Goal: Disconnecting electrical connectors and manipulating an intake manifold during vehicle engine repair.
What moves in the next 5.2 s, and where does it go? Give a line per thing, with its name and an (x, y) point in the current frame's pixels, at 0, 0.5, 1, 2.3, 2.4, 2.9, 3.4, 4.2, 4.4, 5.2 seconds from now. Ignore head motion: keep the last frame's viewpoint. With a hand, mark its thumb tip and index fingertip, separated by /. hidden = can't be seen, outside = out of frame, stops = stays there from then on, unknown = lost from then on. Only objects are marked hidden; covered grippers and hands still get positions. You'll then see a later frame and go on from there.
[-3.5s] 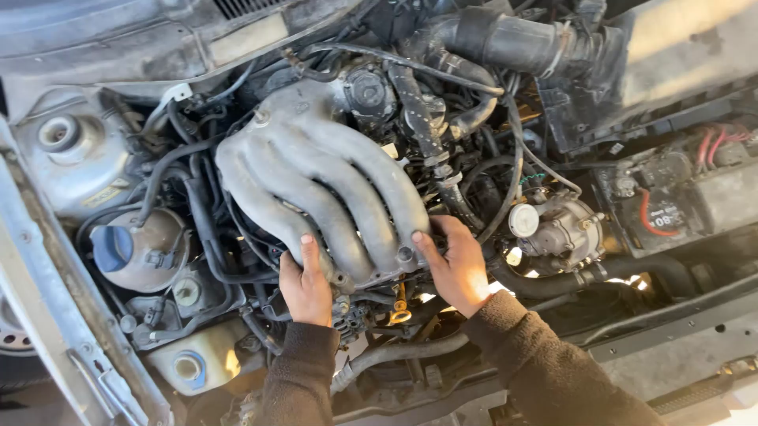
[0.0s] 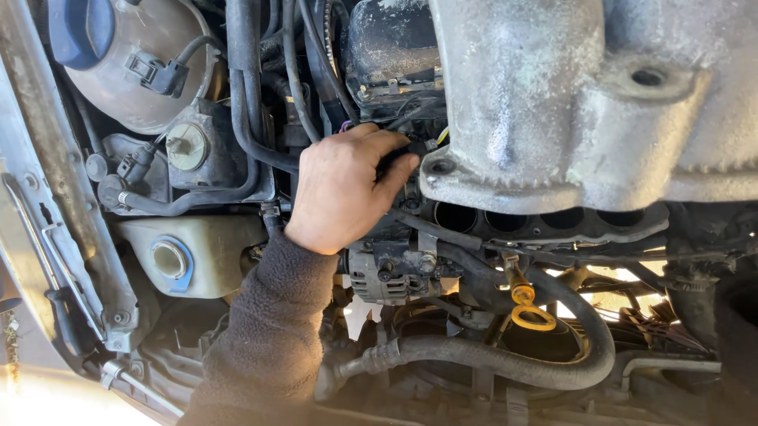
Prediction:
silver aluminum intake manifold: hidden hidden (586, 59) (597, 60) (594, 65) (593, 66) (613, 78) (607, 107) (579, 108) (311, 66)
left hand: (412, 156)/(403, 141) (413, 104)/(394, 94) (397, 127)/(403, 109) (404, 168)/(401, 145) (403, 145)/(382, 133) (406, 124)/(376, 110) (460, 206)/(404, 114) (439, 172)/(443, 175) (445, 179)/(456, 182) (364, 187)/(334, 164)

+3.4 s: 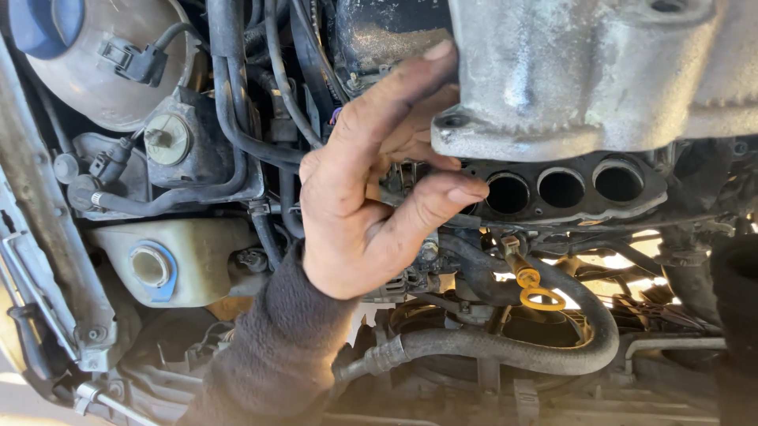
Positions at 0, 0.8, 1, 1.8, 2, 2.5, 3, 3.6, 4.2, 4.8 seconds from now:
silver aluminum intake manifold: (592, 69) (609, 87) (593, 83) (308, 27) stops
left hand: (471, 186)/(417, 82) (451, 149)/(448, 155) (457, 156)/(463, 161) (357, 171)/(324, 145) (360, 164)/(350, 147) (374, 154)/(371, 153) (394, 175)/(377, 147) (392, 152)/(380, 162) (404, 182)/(382, 164) (397, 175)/(382, 163)
right hand: (642, 328)/(644, 314) (674, 288)/(681, 273) (625, 216)/(633, 197) (364, 127)/(373, 115) (386, 130)/(386, 115) (434, 167)/(423, 140) (430, 170)/(424, 135) (436, 164)/(420, 139) (436, 174)/(419, 144) (429, 179)/(409, 138)

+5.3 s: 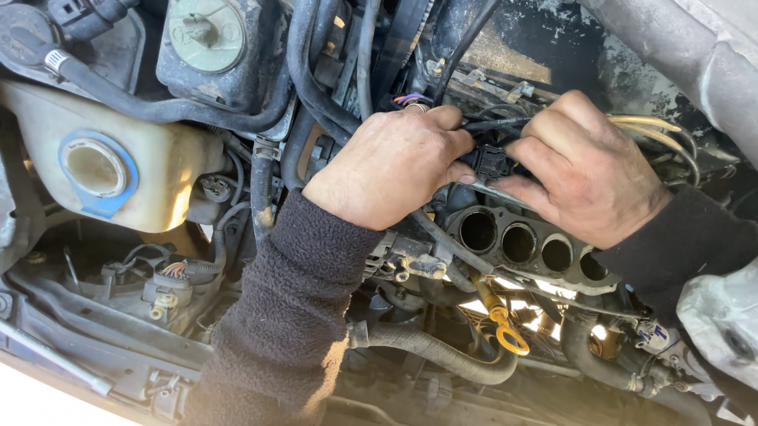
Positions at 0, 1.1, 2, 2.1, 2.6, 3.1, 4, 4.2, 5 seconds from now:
black connector with red insert and blue wire: (490, 163) (478, 160) (503, 176) (493, 173) (499, 176) (492, 164) (477, 156) (479, 156) (492, 152)
black wiring plug with rubber boot: hidden hidden (444, 143) (445, 141) (459, 153) (456, 148) (459, 147) (458, 150) (460, 142)
left hand: (471, 177)/(459, 156) (464, 187)/(449, 161) (445, 162)/(435, 117) (448, 157)/(438, 114) (454, 168)/(439, 128) (441, 155)/(459, 97) (440, 155)/(460, 116) (439, 154)/(461, 113) (440, 137)/(460, 99)
right hand: (507, 194)/(518, 159) (491, 183)/(486, 142) (497, 197)/(502, 151) (486, 198)/(498, 151) (484, 176)/(482, 141) (485, 175)/(484, 129) (486, 171)/(479, 145) (480, 172)/(474, 144) (477, 159)/(473, 132)

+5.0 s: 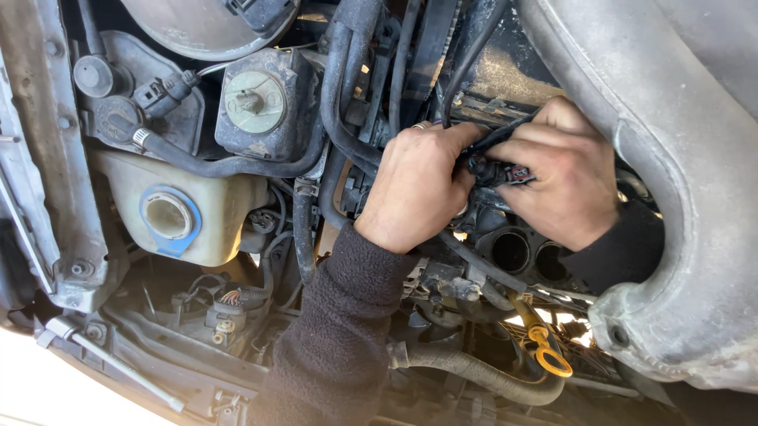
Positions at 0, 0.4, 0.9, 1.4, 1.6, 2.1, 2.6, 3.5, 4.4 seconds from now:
black connector with red insert and blue wire: (513, 174) (526, 171) (529, 156) (534, 143) (535, 145) (541, 152) (541, 152) (543, 152) (553, 112)
black wiring plug with rubber boot: (481, 169) (488, 157) (491, 154) (494, 169) (488, 161) (501, 161) (496, 149) (483, 116) (527, 149)
left hand: (461, 166)/(478, 131) (467, 155)/(464, 124) (487, 158)/(510, 102) (483, 191)/(502, 103) (485, 181)/(500, 119) (468, 145)/(471, 135) (488, 133)/(495, 112) (491, 129)/(491, 74) (505, 184)/(493, 116)
right hand: (498, 181)/(493, 156) (509, 185)/(517, 139) (514, 182)/(525, 136) (520, 168)/(538, 120) (520, 170)/(551, 119) (522, 179)/(538, 134) (535, 171)/(522, 128) (532, 182)/(507, 163) (517, 182)/(556, 136)

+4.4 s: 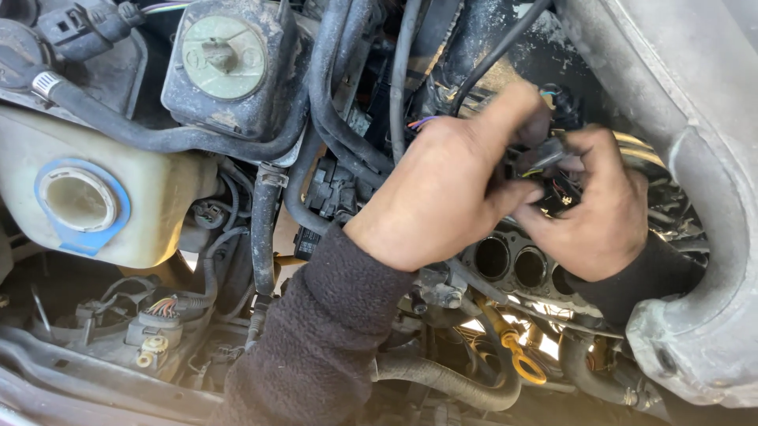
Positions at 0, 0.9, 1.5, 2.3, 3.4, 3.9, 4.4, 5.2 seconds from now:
black connector with red insert and blue wire: (564, 109) (564, 109) (564, 109) (552, 172) (580, 159) (570, 201) hidden hidden
black wiring plug with rubber boot: (545, 156) (534, 170) hidden hidden hidden hidden hidden hidden
left hand: (534, 193)/(539, 113) (498, 175)/(503, 170) (502, 172)/(508, 165) (504, 166)/(514, 161) (521, 206)/(561, 146) unknown
right hand: (514, 190)/(561, 145) (551, 177)/(558, 160) (555, 163)/(563, 148) (550, 173)/(554, 153) (591, 163)/(585, 142) (567, 170)/(576, 170) (550, 220)/(557, 194) (540, 205)/(555, 176)

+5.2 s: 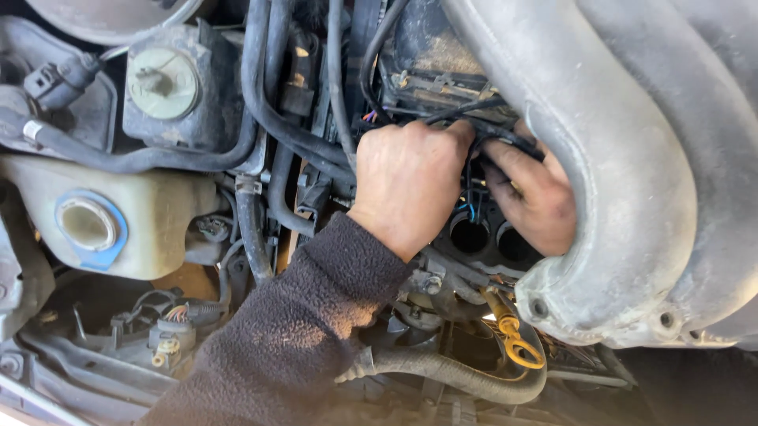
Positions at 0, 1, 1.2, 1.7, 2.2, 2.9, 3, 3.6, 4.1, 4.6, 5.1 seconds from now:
left hand: (451, 154)/(457, 147) (408, 181)/(403, 137) (395, 174)/(395, 137) (383, 163)/(381, 134) (387, 159)/(381, 129) (393, 154)/(391, 130) (396, 157)/(390, 129) (387, 157)/(382, 129) (391, 156)/(385, 128) (450, 223)/(438, 179) (475, 173)/(447, 153)
right hand: (491, 174)/(491, 142) (480, 174)/(469, 151) (474, 171)/(466, 149) (465, 176)/(458, 150) (457, 167)/(461, 148) (465, 165)/(474, 145) (464, 164)/(468, 142) (453, 165)/(463, 154) (454, 163)/(457, 156) (465, 166)/(455, 145) (476, 160)/(483, 156)

